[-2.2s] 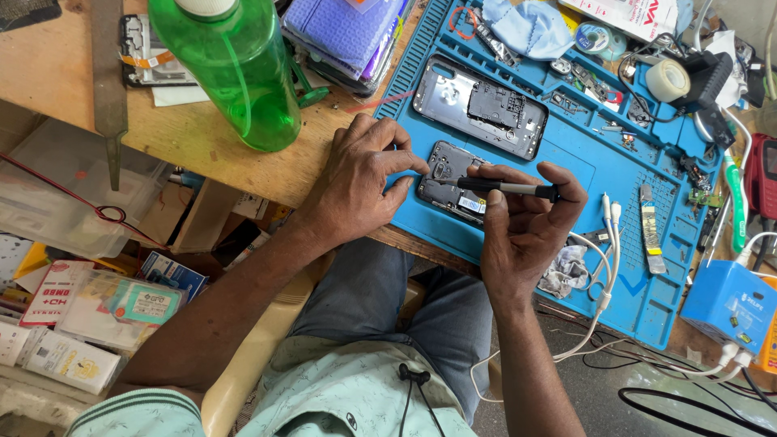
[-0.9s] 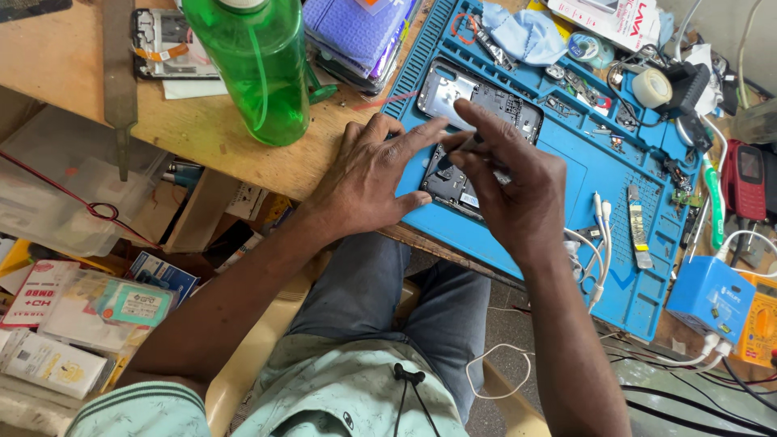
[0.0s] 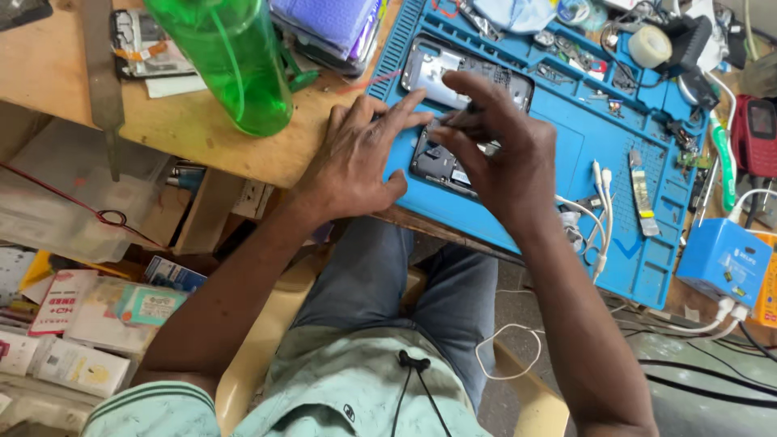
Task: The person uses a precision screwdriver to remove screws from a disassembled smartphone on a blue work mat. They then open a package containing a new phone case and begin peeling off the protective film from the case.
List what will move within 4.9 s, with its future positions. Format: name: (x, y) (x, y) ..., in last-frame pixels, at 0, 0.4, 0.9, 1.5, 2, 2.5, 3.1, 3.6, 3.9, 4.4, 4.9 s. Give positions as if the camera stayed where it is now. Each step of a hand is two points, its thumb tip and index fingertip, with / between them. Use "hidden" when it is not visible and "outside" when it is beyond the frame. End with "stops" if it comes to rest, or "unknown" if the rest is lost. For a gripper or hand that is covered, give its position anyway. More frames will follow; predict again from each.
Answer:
black and silver precision screwdriver: (459, 118) (457, 121) (685, 183) (663, 225) (656, 225) (653, 221) (650, 225) (664, 225) (770, 201) (730, 145) (731, 148)
left hand: (397, 178)/(419, 88) (397, 181)/(420, 92) (428, 218)/(442, 166) (439, 205)/(452, 142) (437, 178)/(435, 113) (430, 190)/(432, 121) (498, 244)/(525, 181) (507, 249)/(542, 202) (498, 246)/(532, 201) (495, 244)/(528, 195) (500, 239)/(533, 186)
right hand: (436, 139)/(452, 77) (433, 143)/(447, 77) (689, 175)/outside (666, 229)/(713, 225) (658, 226)/(673, 225) (650, 220)/(668, 216) (655, 219)/(720, 219) (679, 222)/(738, 223) outside (717, 139)/outside (720, 143)/outside

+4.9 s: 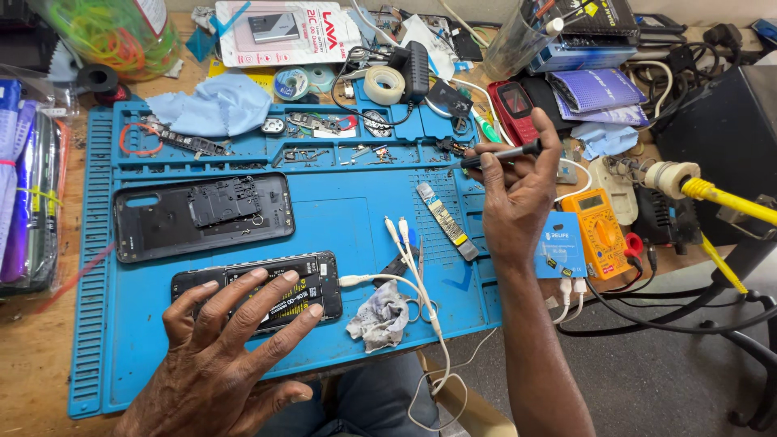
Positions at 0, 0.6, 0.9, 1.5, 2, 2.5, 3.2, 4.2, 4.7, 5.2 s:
black and silver precision screwdriver: (498, 155) (519, 165) (511, 164) (519, 161) (517, 161) (466, 140) (429, 157) (417, 153) (421, 154) (414, 157)
left hand: (309, 398)/(314, 318) (344, 218)/(341, 214) (429, 180)/(435, 158) (389, 140)/(406, 146) (378, 139)/(410, 132) (235, 328)/(224, 294) (217, 352)/(187, 319) (223, 365)/(193, 330) stops
right hand: (486, 155)/(535, 114) (510, 163)/(581, 137) (501, 166)/(570, 136) (506, 163)/(576, 135) (504, 162)/(570, 133) (453, 142)/(495, 92) (432, 163)/(406, 143) (421, 158)/(396, 144) (427, 157)/(400, 152) (418, 165)/(386, 145)

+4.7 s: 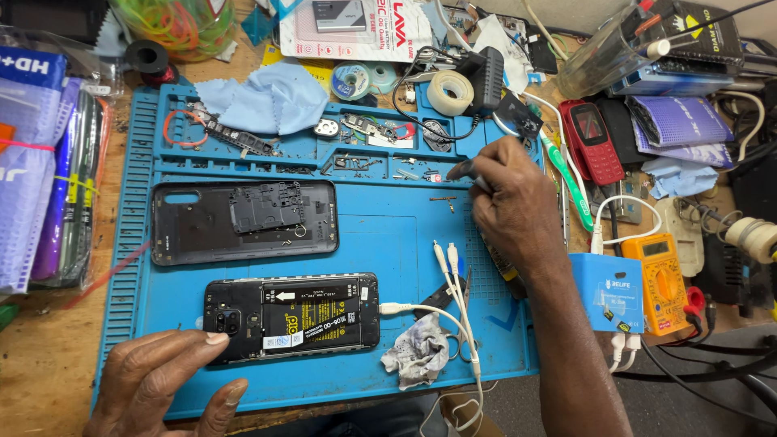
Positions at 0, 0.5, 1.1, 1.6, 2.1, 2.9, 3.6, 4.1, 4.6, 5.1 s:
black and silver precision screwdriver: (478, 180) (469, 182) (450, 183) (513, 197) (479, 174) (481, 176) (460, 347) (458, 360) (458, 359) (449, 360)
left hand: (241, 383)/(216, 342) (241, 383)/(216, 342) (247, 382)/(219, 346) (245, 382)/(216, 346) (248, 382)/(219, 339) (253, 375)/(224, 338) (291, 351)/(256, 288) stops
right hand: (484, 184)/(455, 175) (472, 190)/(442, 165) (459, 196)/(423, 167) (489, 170)/(464, 151) (452, 174)/(454, 166) (455, 175)/(454, 167) (420, 336)/(554, 330) (422, 348)/(542, 345) (422, 346)/(532, 339) (409, 344)/(513, 328)

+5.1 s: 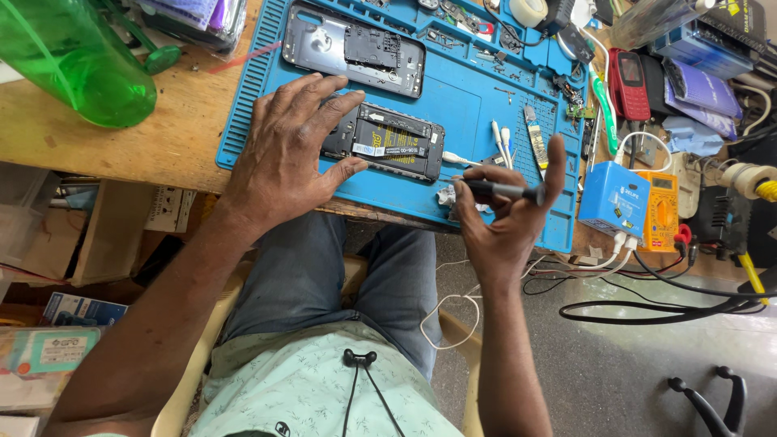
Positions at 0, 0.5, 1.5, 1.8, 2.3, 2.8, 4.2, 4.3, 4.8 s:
black and silver precision screwdriver: (495, 189) (473, 162) (486, 167) (488, 160) (483, 165) (477, 151) (495, 155) stops
left hand: (361, 170)/(356, 95) (357, 169)/(352, 101) (361, 169)/(355, 102) (359, 169)/(356, 101) (359, 169)/(355, 104) (361, 166)/(364, 103) (436, 174)/(455, 159) (436, 173)/(455, 158) (428, 169)/(440, 167)
right hand: (459, 183)/(560, 150) (461, 167)/(496, 129) (455, 166)/(507, 138) (464, 168)/(508, 130) (454, 169)/(508, 136) (466, 161)/(497, 112) (486, 161)/(535, 111) stops

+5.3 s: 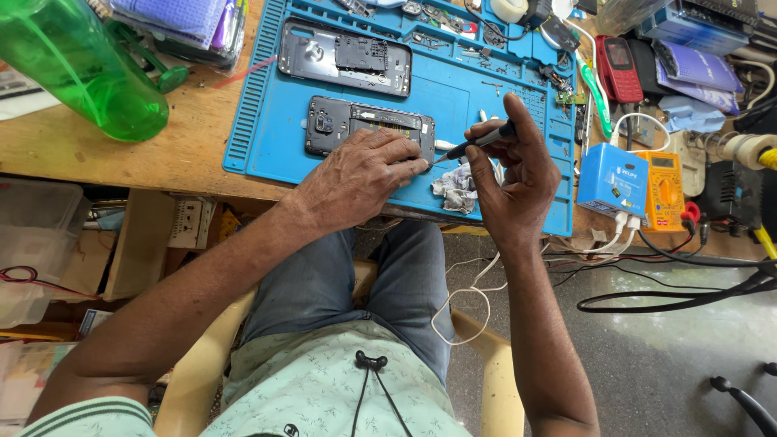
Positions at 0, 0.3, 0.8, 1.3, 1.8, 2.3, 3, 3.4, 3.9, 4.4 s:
right hand: (468, 149)/(511, 97) (465, 152)/(501, 100) (465, 151)/(503, 100) (464, 151)/(500, 100) (447, 150)/(479, 98) (452, 153)/(486, 106) (442, 151)/(490, 106) (442, 155)/(493, 111) (452, 150)/(477, 96) (455, 154)/(482, 92)

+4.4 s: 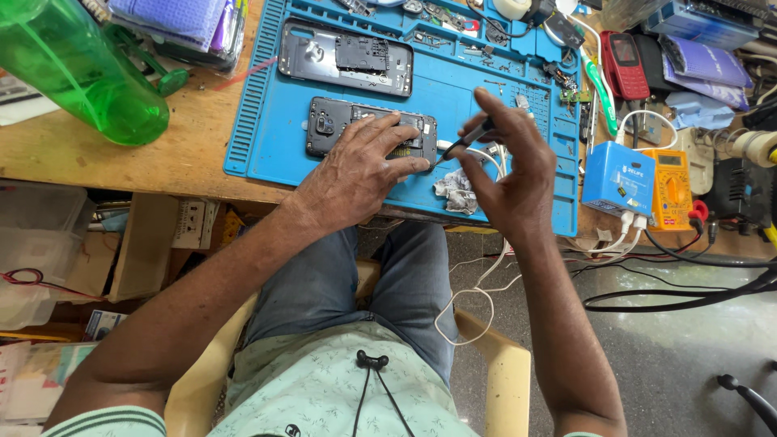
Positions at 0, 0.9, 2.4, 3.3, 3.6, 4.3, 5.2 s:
black and silver precision screwdriver: (465, 141) (463, 140) (467, 136) (455, 140) (459, 140) (505, 116) (527, 150)
left hand: (401, 182)/(426, 166) (401, 180)/(426, 166) (399, 178)/(428, 165) (399, 178)/(426, 164) (387, 183)/(424, 165) (405, 170)/(428, 156) (323, 170)/(340, 85)
right hand: (454, 155)/(480, 93) (441, 146)/(479, 96) (444, 150)/(477, 95) (436, 153)/(473, 99) (436, 152)/(468, 101) (476, 123)/(556, 69) (523, 155)/(535, 124)

